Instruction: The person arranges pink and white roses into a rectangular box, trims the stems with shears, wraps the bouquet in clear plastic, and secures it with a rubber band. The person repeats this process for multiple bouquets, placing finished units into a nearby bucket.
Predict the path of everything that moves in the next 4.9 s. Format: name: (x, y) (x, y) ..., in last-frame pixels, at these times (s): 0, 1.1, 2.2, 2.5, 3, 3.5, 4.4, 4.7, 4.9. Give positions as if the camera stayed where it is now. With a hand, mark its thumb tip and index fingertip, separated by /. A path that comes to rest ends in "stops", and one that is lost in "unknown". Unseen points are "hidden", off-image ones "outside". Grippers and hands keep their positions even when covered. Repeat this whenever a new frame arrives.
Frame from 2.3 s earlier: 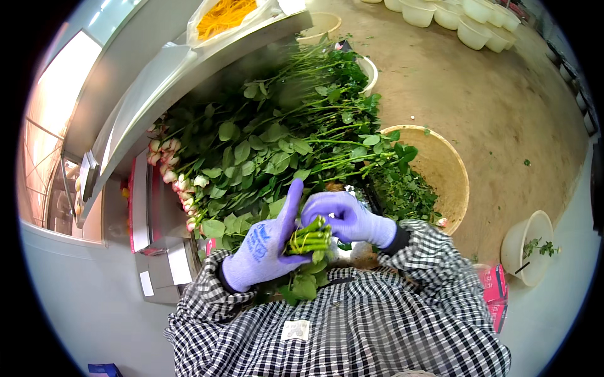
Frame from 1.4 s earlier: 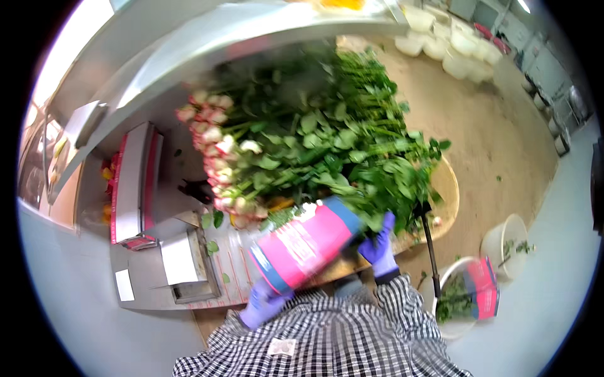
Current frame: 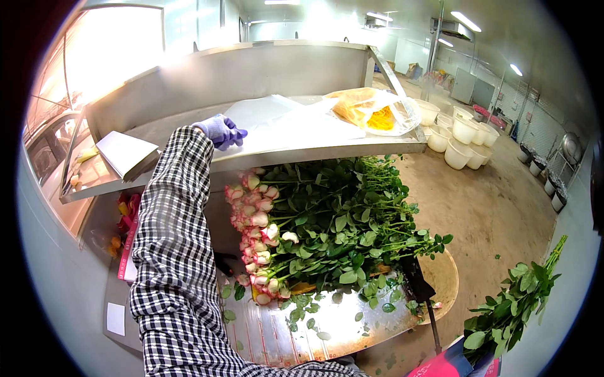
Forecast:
rose bouquet in pink wrapper: (491, 335) (466, 304) (455, 322) (458, 307) (464, 320) (424, 336) (446, 326) (488, 348) (505, 375)
clear plastic sleeve: (274, 121) (328, 256) (334, 316) (408, 317) (433, 327) (437, 337) (437, 328) (503, 343) (503, 375)
left hand: (240, 139)/(239, 139) (348, 306)/(338, 301) (360, 328)/(356, 328) (431, 333)/(428, 329) (445, 343)/(444, 339) (465, 352)/(466, 350) (437, 348)/(435, 350) (486, 357)/(487, 357) (485, 371)/outside
right hand: (458, 330)/(458, 328) (468, 326)/(470, 318) (454, 338)/(448, 318) (439, 324)/(430, 303) (377, 324)/(371, 305) (339, 341)/(339, 327) (418, 338)/(400, 343) outside/(483, 374) outside

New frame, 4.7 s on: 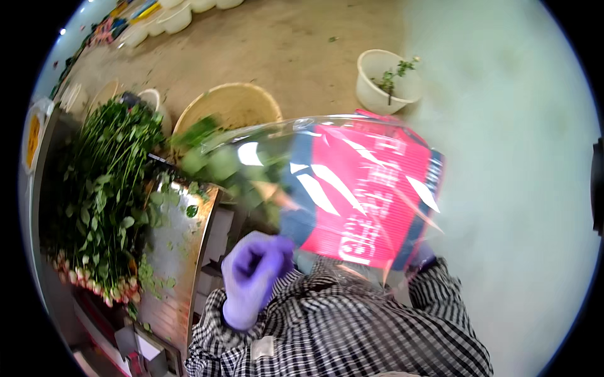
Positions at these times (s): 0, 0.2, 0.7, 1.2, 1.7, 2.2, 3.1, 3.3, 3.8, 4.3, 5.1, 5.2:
rose bouquet in pink wrapper: (326, 188) (421, 202) (414, 171) (414, 139) (417, 134) (411, 146) (339, 252) stops
clear plastic sleeve: (326, 188) (418, 198) (406, 177) (405, 148) (407, 143) (400, 153) (357, 236) stops
rose bouquet in pink wrapper: (373, 135) (373, 135) (373, 135) (369, 132) (367, 117) (370, 128) stops
pink-edged cardboard wrapper: (99, 335) (99, 335) (99, 335) (99, 335) (99, 335) (99, 335) (99, 335) (96, 330) (106, 326) (149, 323) (180, 328) (184, 330)
left hand: (279, 250)/(287, 243) (353, 226)/(363, 232) (361, 176)/(355, 171) (367, 130)/(370, 121) (373, 116)/(378, 110) (351, 202)/(349, 187) unknown
right hand: (396, 211)/(380, 207) (440, 240)/(436, 234) (417, 184)/(409, 186) (422, 157)/(412, 167) (419, 154)/(410, 161) (409, 156)/(398, 160) (138, 360)/(139, 358) (120, 376)/(119, 371) (114, 363)/(113, 360) outside unknown

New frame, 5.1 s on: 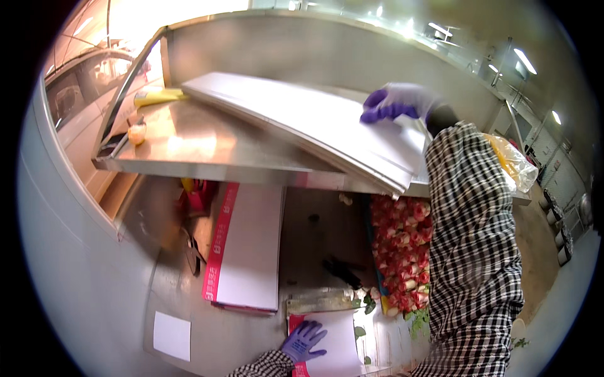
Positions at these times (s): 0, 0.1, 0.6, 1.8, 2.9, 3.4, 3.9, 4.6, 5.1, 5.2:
pink-edged cardboard wrapper: (328, 344) (327, 349) (324, 356) (333, 359) (333, 341) (334, 346) (326, 352) (337, 365) stops
white cardboard strip: (307, 113) (304, 107) (380, 241) (341, 287) (378, 274) stops
small bunch of pink and white roses: hidden hidden hidden hidden (459, 218) (496, 282) (365, 324) (368, 332) (371, 333) (372, 335)
left hand: (325, 352)/(325, 331) (324, 352)/(325, 331) (319, 349)/(323, 330) (299, 340)/(307, 326) (307, 358)/(306, 330) (309, 354)/(310, 328) (316, 351)/(314, 329) (308, 344)/(318, 338) (322, 361)/(320, 353) (322, 359)/(316, 350)
right hand: (367, 107)/(366, 107) (393, 88)/(383, 90) (366, 332)/(372, 333) (331, 353)/(316, 329) (453, 217)/(450, 199) (493, 278)/(493, 264) (353, 326)/(352, 319) (349, 358)/(342, 356) (341, 343)/(339, 335) (341, 346)/(338, 341)

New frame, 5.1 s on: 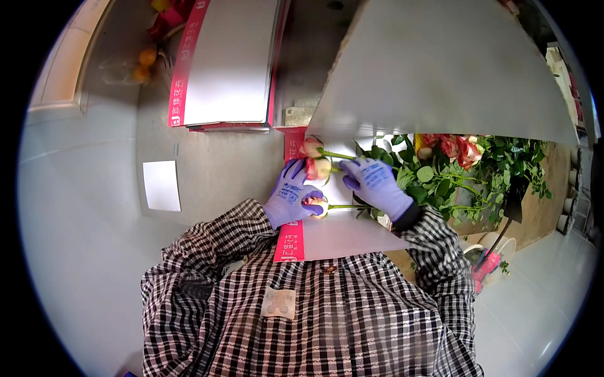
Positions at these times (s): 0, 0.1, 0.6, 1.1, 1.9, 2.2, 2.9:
pink-edged cardboard wrapper: (330, 223) (331, 224) (329, 227) (329, 224) (327, 224) (322, 226) (307, 215)
left hand: (319, 206)/(318, 194) (318, 203)/(313, 188) (319, 195)/(309, 184) (317, 187)/(307, 166) (316, 189)/(319, 163) (312, 196)/(317, 167) (303, 182)/(301, 172)
right hand: (345, 185)/(345, 172) (346, 189)/(343, 179) (341, 196)/(340, 188) (346, 176)/(340, 168) (331, 207)/(334, 201) (330, 211)/(329, 206) (513, 38)/(519, 30)

